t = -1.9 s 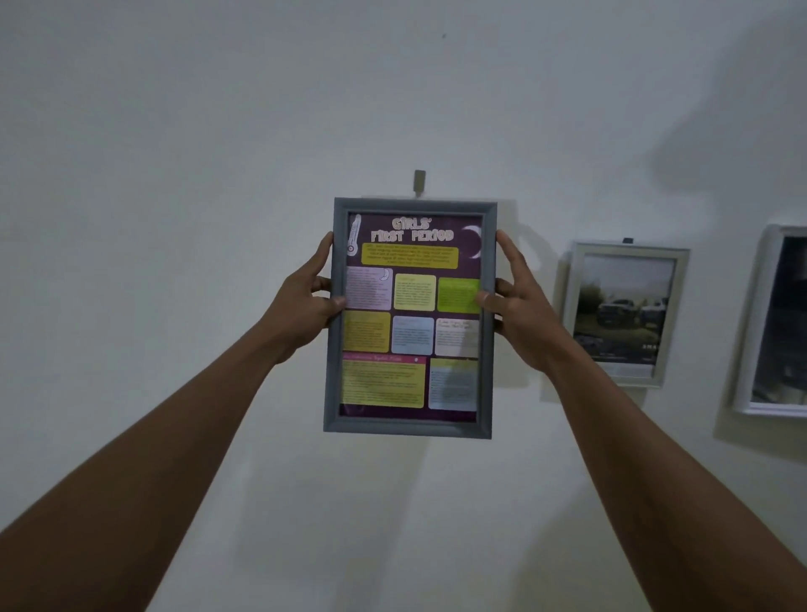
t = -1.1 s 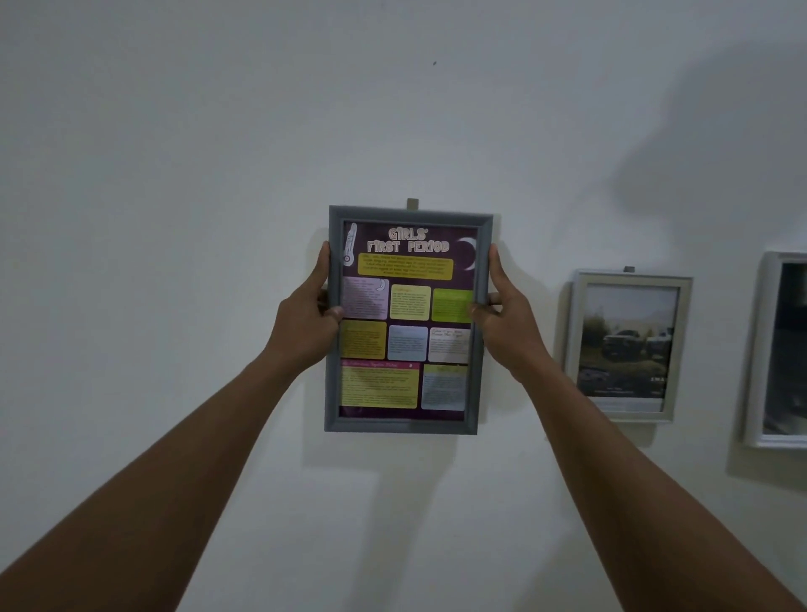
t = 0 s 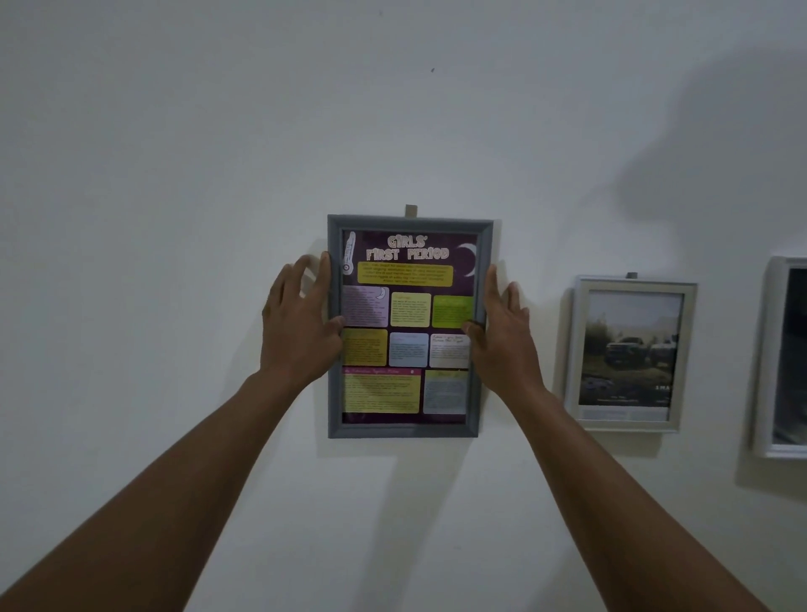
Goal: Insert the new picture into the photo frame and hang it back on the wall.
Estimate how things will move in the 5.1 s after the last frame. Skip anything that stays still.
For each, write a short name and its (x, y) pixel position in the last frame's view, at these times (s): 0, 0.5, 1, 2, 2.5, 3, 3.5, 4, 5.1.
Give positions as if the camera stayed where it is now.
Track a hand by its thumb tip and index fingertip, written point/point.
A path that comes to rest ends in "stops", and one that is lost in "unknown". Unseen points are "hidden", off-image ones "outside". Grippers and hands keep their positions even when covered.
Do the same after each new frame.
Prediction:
left hand: (343, 316)/(319, 252) (344, 316)/(322, 252) (343, 325)/(322, 267) (343, 327)/(322, 280) (345, 328)/(320, 279) (352, 330)/(317, 280) (349, 331)/(316, 283) (343, 342)/(323, 286) (346, 341)/(319, 283)
right hand: (469, 320)/(498, 265) (470, 319)/(499, 267) (467, 325)/(497, 279) stops

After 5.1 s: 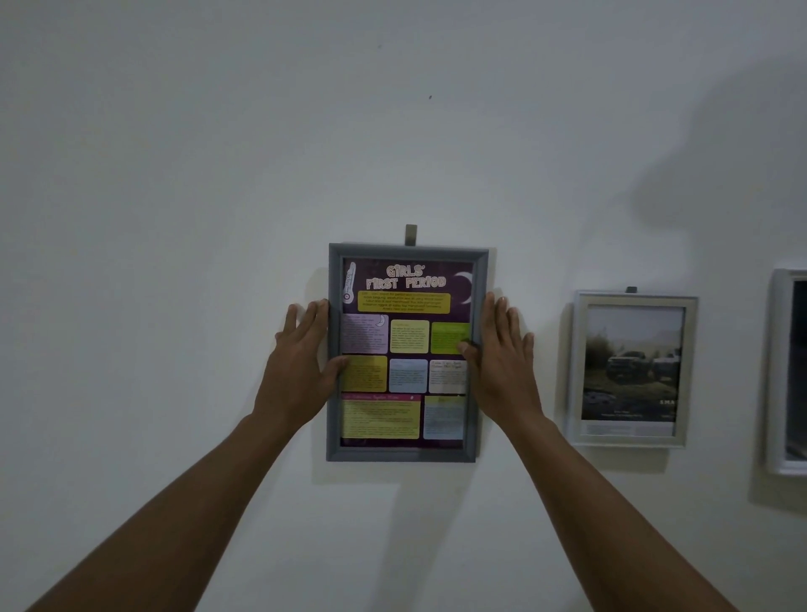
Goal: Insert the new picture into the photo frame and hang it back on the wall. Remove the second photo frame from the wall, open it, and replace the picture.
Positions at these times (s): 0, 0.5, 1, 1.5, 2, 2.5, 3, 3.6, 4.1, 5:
small silver photo frame: (633, 370) (633, 370) (633, 370) (633, 370) (627, 365) (624, 367) (636, 372) outside outside outside
truck picture with pale sky: (633, 370) (633, 370) (633, 370) (633, 370) (628, 368) (624, 368) (636, 374) outside outside hidden
left hand: (349, 357)/(323, 301) (348, 355)/(322, 302) (353, 346)/(324, 309) (579, 377)/(558, 354) (601, 394)/(572, 366) (594, 397)/(579, 373) (600, 404)/(586, 347) outside outside outside
right hand: (465, 338)/(494, 295) (465, 338)/(496, 295) (481, 346)/(505, 309) (651, 389)/(652, 374) (694, 394)/(699, 375) (676, 397)/(685, 376) (692, 405)/(712, 351) outside outside outside

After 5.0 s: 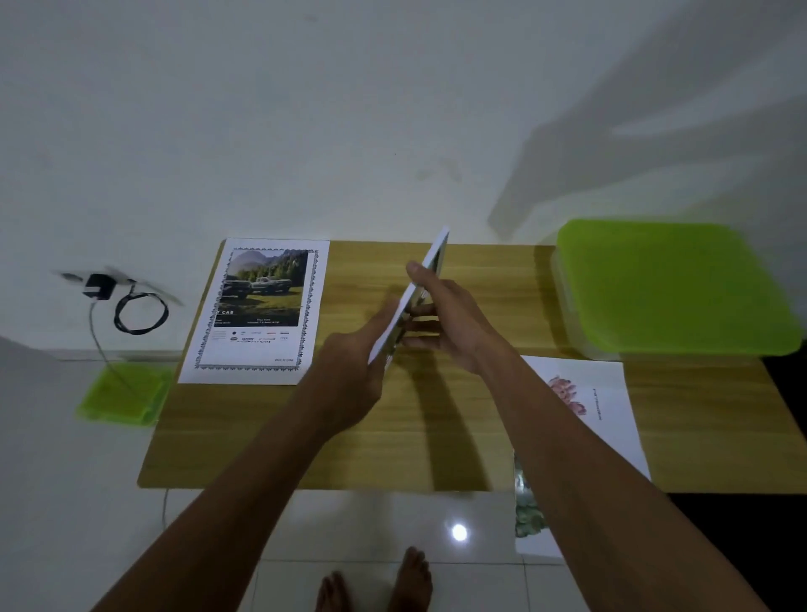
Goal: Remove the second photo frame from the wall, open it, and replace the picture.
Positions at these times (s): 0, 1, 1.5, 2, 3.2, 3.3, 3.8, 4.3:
small silver photo frame: (411, 297) (415, 363) (409, 362) stops
left hand: (383, 354)/(402, 287) (380, 389)/(366, 336) (377, 381)/(366, 328) (385, 419)/(366, 346) (380, 429)/(363, 343) (379, 429)/(363, 343) (380, 429)/(362, 344) (380, 422)/(359, 339)
right hand: (410, 268)/(407, 293) (448, 329)/(460, 299) (451, 345)/(452, 335) (415, 413)/(423, 387) (412, 422)/(405, 419) (411, 420)/(404, 418) (409, 423)/(401, 416) (408, 369)/(428, 359)

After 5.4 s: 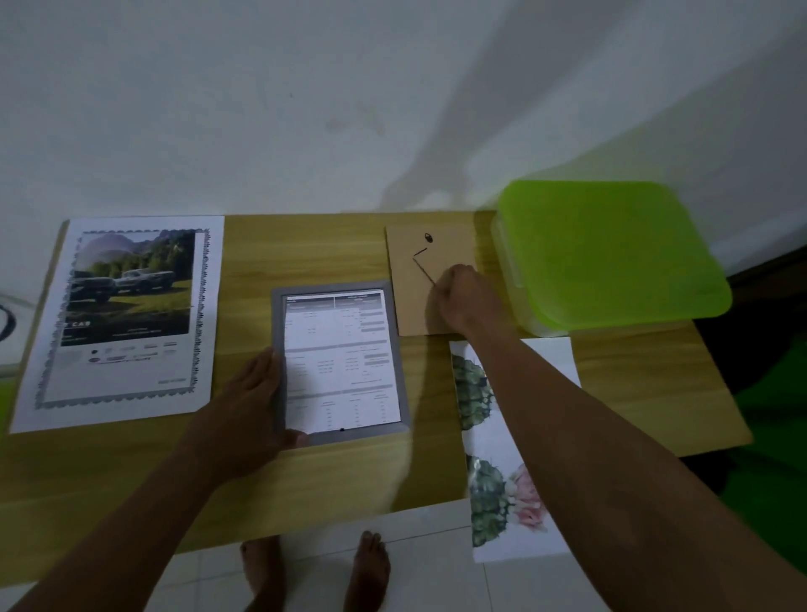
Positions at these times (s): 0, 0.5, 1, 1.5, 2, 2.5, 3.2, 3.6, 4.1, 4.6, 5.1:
truck picture with pale sky: (340, 361) (340, 361) (333, 358) (329, 352) (332, 347) (322, 305) (427, 391) (513, 413) (512, 407) (514, 412) (524, 412)
left hand: (310, 431)/(269, 342) (308, 436)/(269, 344) (310, 425)/(275, 342) (311, 419)/(273, 345) (292, 365)/(287, 336) (304, 332)/(302, 290) (380, 392)/(359, 324) (484, 425)/(484, 372) (506, 429)/(492, 383) (460, 394)/(441, 361) (174, 355)/(157, 336)
right hand: (442, 286)/(450, 285) (382, 323)/(398, 291) (332, 376)/(379, 334) (346, 345)/(369, 317) (367, 351)/(370, 325) (316, 258)/(315, 294) (469, 362)/(481, 313) (557, 403)/(562, 371) (533, 417)/(547, 408) (504, 383)/(509, 351) (254, 334)/(273, 309)

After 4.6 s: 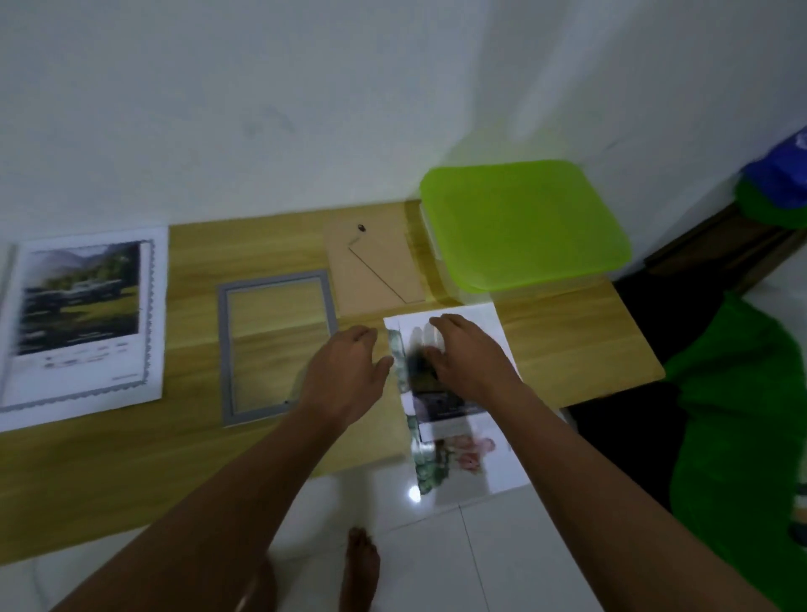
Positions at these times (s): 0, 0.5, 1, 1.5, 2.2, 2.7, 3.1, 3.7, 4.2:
truck picture with mountains and forest: (78, 307) (78, 307) (96, 306) (87, 305) (34, 265) (81, 264) (224, 324) (261, 333) (257, 332)
left hand: (388, 355)/(373, 331) (121, 342)/(107, 330) (52, 343)/(39, 328) (58, 342)/(42, 321) outside (38, 286)/(53, 269) (193, 337)/(176, 296) (247, 348)/(231, 316) (268, 358)/(244, 317)
right hand: (429, 344)/(434, 318) (195, 319)/(214, 299) (107, 319)/(135, 319) (105, 316)/(129, 295) (92, 278)/(122, 260) (141, 234)/(125, 224) (288, 294)/(293, 275) (307, 322)/(316, 289) (296, 350)/(307, 323)

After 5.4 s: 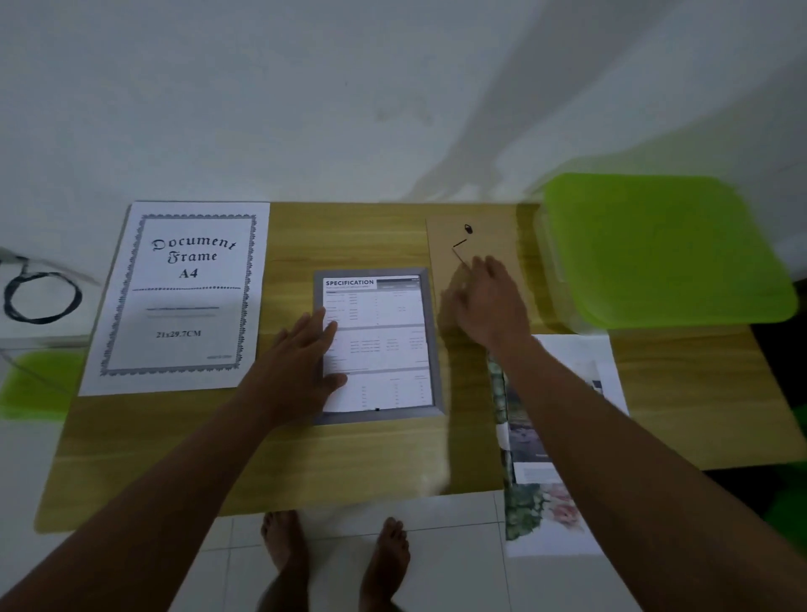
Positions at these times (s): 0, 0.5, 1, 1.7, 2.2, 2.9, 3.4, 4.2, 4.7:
brown frame backing board: (478, 271) (474, 262) (403, 298) (373, 344) stops
truck picture with mountains and forest: (375, 344) (358, 350) (358, 350) hidden hidden hidden hidden hidden hidden
left hand: (343, 372)/(329, 314) (310, 355)/(312, 306) (315, 357)/(319, 303) (311, 357)/(313, 305) (311, 360)/(310, 308) (318, 365)/(314, 309) (317, 366)/(314, 309) (326, 369)/(312, 349) (339, 377)/(323, 357)
right hand: (457, 288)/(476, 263) (471, 258)/(491, 253) (406, 295)/(431, 289) (366, 349)/(396, 333) (371, 376)/(386, 343) (369, 408)/(386, 339) (371, 406)/(386, 343) (403, 372)/(429, 332) (402, 374)/(420, 345)

